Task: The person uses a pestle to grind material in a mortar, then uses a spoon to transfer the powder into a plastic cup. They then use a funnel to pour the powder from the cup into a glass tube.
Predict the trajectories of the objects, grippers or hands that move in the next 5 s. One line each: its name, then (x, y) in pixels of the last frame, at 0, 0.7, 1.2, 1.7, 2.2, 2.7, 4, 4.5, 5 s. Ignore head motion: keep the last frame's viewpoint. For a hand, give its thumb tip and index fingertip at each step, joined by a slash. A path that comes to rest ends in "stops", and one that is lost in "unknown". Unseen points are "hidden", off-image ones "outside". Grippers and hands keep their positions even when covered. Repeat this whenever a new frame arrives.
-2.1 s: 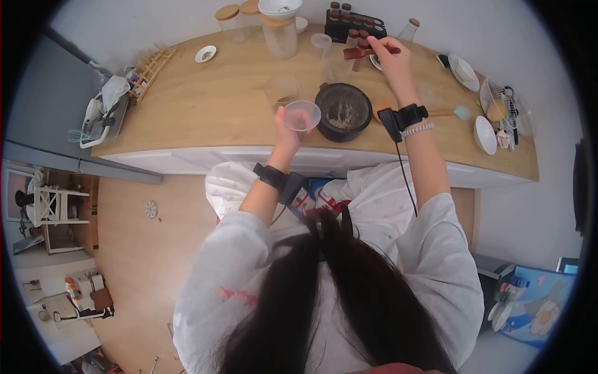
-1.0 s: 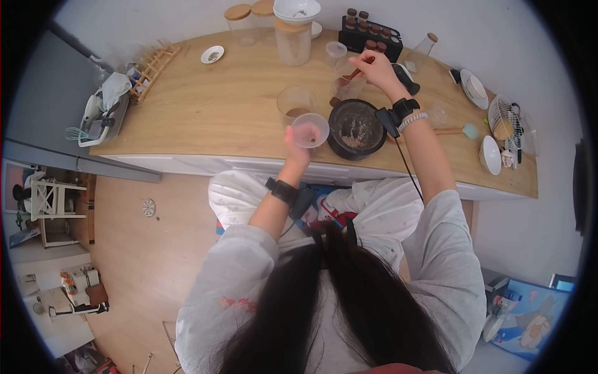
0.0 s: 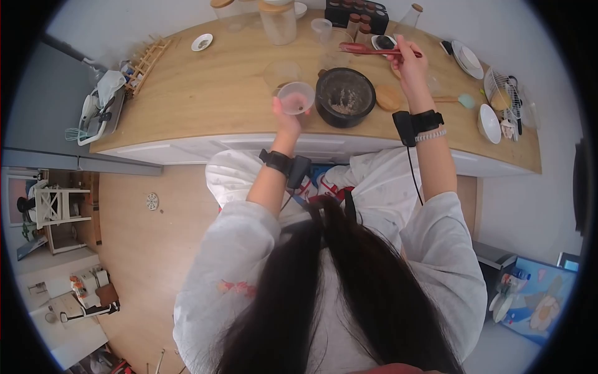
red silicone spatula: (377, 51) (341, 42) (332, 49) (335, 44) (358, 49) (371, 96) (352, 94) (369, 90) (361, 89)
right hand: (400, 38)/(396, 47) (338, 33)/(346, 39) (331, 44)/(341, 46) (343, 30)/(345, 39) (383, 40)/(377, 45) (378, 97)/(382, 94) (358, 93)/(358, 90) (372, 86)/(372, 85) (368, 88)/(368, 85)

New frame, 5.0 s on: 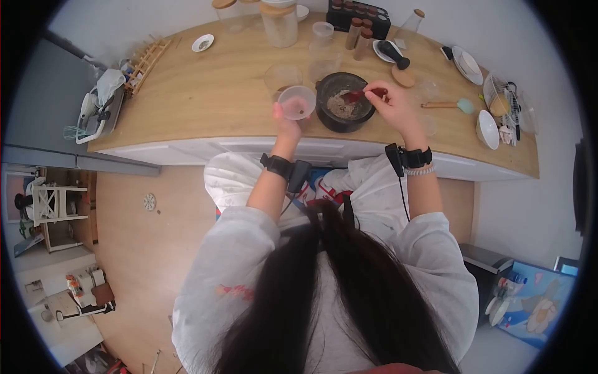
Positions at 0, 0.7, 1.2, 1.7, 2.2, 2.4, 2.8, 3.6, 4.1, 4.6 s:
red silicone spatula: (363, 94) (355, 102) (368, 93) (342, 89) (343, 86) (345, 85) (347, 82) stops
right hand: (370, 94)/(369, 91) (363, 105)/(361, 100) (375, 102)/(374, 95) (343, 89)/(349, 87) (341, 76)/(345, 80) (345, 73)/(349, 77) (349, 69)/(350, 73) (356, 67)/(355, 73) stops

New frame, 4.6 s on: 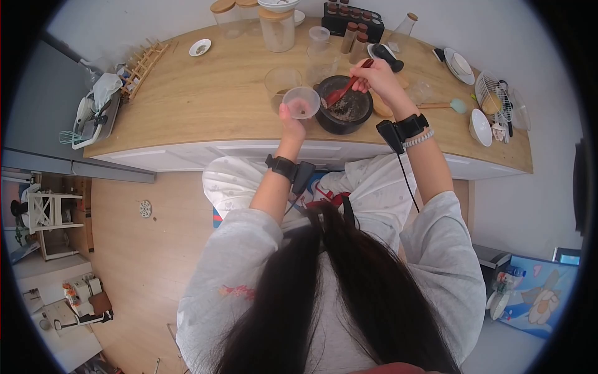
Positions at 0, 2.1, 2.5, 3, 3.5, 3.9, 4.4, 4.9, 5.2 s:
red silicone spatula: (349, 85) (350, 84) (351, 85) (351, 86) (355, 89) (361, 86) (340, 98) (339, 108) (331, 113)
right hand: (353, 70)/(354, 75) (356, 68)/(355, 74) (357, 67)/(356, 74) (360, 69)/(358, 75) (368, 75)/(364, 81) (381, 74)/(372, 78) (349, 102)/(344, 98) (347, 117)/(344, 114) (336, 119)/(334, 117)

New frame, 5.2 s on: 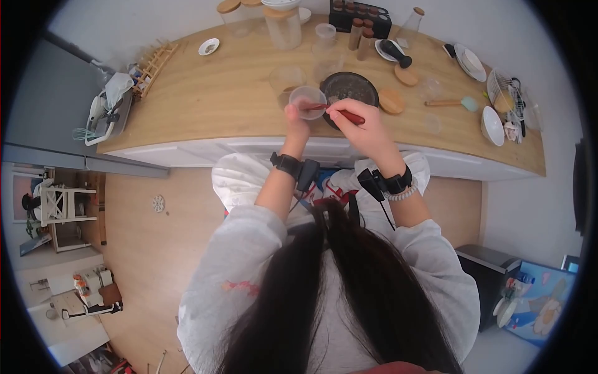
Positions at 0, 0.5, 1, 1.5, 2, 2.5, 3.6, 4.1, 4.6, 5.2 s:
translucent plastic cup: (307, 103) (308, 102) (312, 103) (310, 103) (312, 104) (317, 106) (321, 108) stops
red silicone spatula: (330, 109) (330, 110) (333, 112) (340, 105) (341, 107) (343, 111) (346, 113) stops
left hand: (286, 105)/(313, 105) (289, 105)/(316, 103) (298, 107)/(319, 106) (296, 107)/(320, 102) (299, 109)/(318, 104) (306, 111)/(321, 106) (313, 115)/(327, 107) (317, 117)/(327, 107) (320, 120)/(329, 107) (323, 119)/(330, 107)
right hand: (335, 115)/(333, 113) (333, 105)/(333, 113) (332, 117)/(334, 116) (348, 94)/(342, 103) (346, 101)/(349, 109) (348, 103)/(350, 112) (355, 99)/(353, 111) stops

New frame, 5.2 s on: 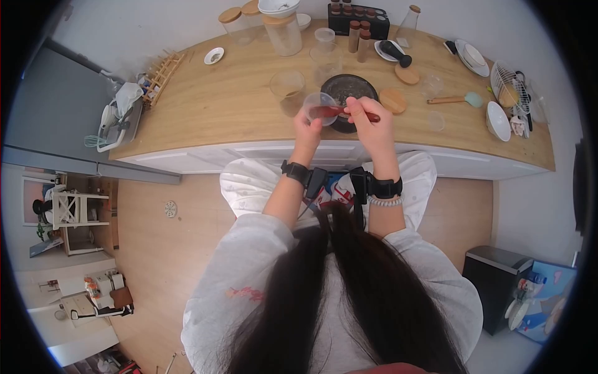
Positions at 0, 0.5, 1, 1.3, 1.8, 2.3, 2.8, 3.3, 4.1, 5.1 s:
translucent plastic cup: (320, 108) (320, 109) (320, 109) (320, 109) (317, 110) (300, 108) (307, 109) (303, 108) (300, 108) (296, 107)
red silicone spatula: (343, 111) (345, 110) (346, 110) (344, 111) (348, 107) (367, 101) (376, 99) (379, 100) stops
left hand: (319, 120)/(328, 108) (320, 121)/(327, 108) (319, 122)/(326, 107) (320, 121)/(327, 106) (311, 119)/(322, 107) (288, 113)/(305, 112) (301, 112)/(311, 109) (295, 112)/(307, 109) (284, 114)/(301, 108) (283, 113)/(298, 107)
right hand: (350, 101)/(350, 113) (350, 102)/(352, 111) (352, 102)/(352, 111) (348, 107)/(352, 115) (357, 106)/(353, 109) (387, 98)/(374, 101) (397, 98)/(383, 100) stops

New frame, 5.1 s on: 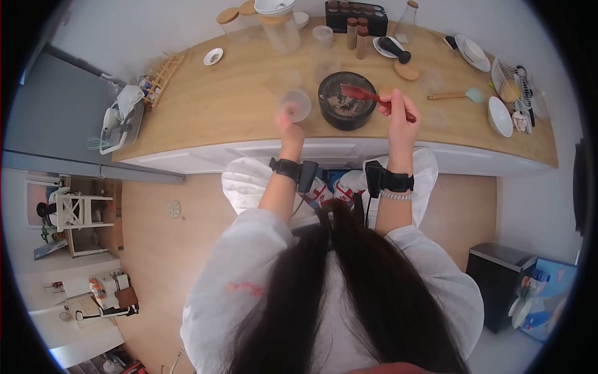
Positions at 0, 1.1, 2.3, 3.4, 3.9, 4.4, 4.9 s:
translucent plastic cup: (294, 106) (288, 107) (288, 108) (282, 110) stops
red silicone spatula: (377, 99) (376, 97) (347, 101) (320, 112) stops
left hand: (281, 112)/(296, 106) (281, 114)/(290, 104) (276, 117)/(292, 109) (273, 120)/(285, 105) stops
right hand: (396, 92)/(384, 97) (393, 91)/(383, 96) (352, 105)/(349, 98) (314, 134)/(317, 132) (314, 132)/(316, 131) unknown

